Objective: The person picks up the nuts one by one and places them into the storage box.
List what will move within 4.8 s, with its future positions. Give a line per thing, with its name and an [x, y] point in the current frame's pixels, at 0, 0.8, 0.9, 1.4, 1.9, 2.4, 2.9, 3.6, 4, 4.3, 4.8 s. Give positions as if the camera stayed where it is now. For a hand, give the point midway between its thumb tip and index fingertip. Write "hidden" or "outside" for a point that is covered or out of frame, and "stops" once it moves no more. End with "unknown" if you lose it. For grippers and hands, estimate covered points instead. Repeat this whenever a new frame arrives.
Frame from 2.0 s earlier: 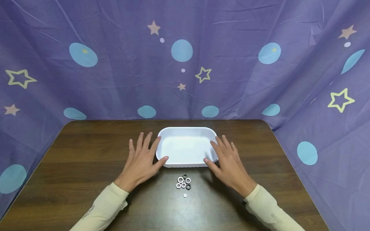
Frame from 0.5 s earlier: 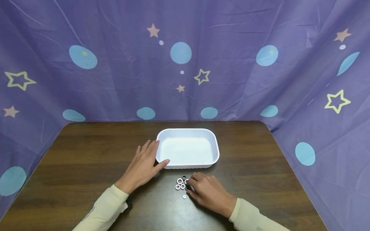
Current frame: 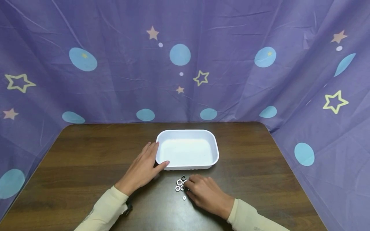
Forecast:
black hex nut: [187, 189] [192, 175] [193, 171] [196, 158] [195, 149] [190, 148] [190, 150] stops
right hand: [182, 189] [187, 171] [187, 170] [191, 157] [189, 149] [183, 146] [186, 151] [187, 154] [184, 163] [184, 177] [185, 185]

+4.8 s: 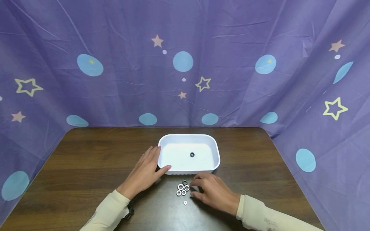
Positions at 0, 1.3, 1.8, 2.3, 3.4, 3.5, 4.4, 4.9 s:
silver hex nut: [187, 188] [190, 193] [194, 171] [189, 157] [181, 154] stops
right hand: [186, 190] [186, 194] [191, 173] [186, 159] [178, 157] [178, 157] [181, 187] [182, 202]

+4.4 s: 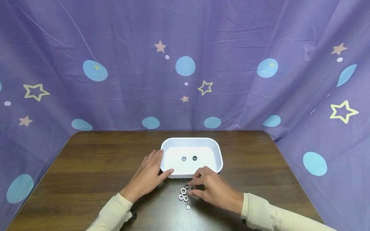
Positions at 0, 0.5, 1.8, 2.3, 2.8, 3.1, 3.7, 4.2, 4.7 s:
small silver nut: [188, 207] [188, 207] [188, 208] [189, 209] [190, 207] [192, 201] [195, 186] [197, 171] [194, 158]
right hand: [183, 190] [184, 206] [183, 210] [184, 211] [186, 209] [188, 203] [193, 188] [193, 172] [190, 160]

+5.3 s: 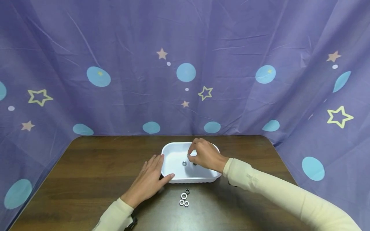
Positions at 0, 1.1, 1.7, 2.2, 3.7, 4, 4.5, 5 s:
small silver nut: [188, 155] [180, 159] [176, 158] [173, 162] stops
right hand: [184, 156] [177, 160] [174, 159] [173, 162] [180, 176] [181, 187] [183, 201] [184, 206]

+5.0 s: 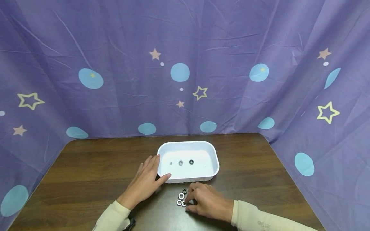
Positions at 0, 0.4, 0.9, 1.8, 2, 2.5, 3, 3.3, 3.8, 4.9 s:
silver hex nut: [184, 204] [184, 204] [184, 205] [188, 200] [188, 197] [189, 187] [188, 175] [187, 167] [185, 161] [176, 155]
right hand: [181, 207] [180, 206] [180, 206] [184, 202] [185, 199] [185, 190] [184, 176] [183, 169] [181, 162] [172, 157]

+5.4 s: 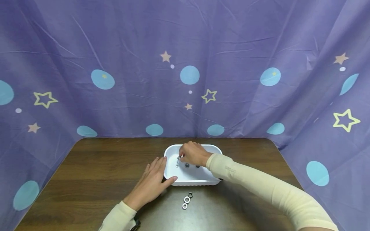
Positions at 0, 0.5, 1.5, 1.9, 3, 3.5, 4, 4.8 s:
right hand: [175, 159] [177, 160] [175, 159] [177, 160] [182, 164] [186, 167] [187, 173] [186, 189]

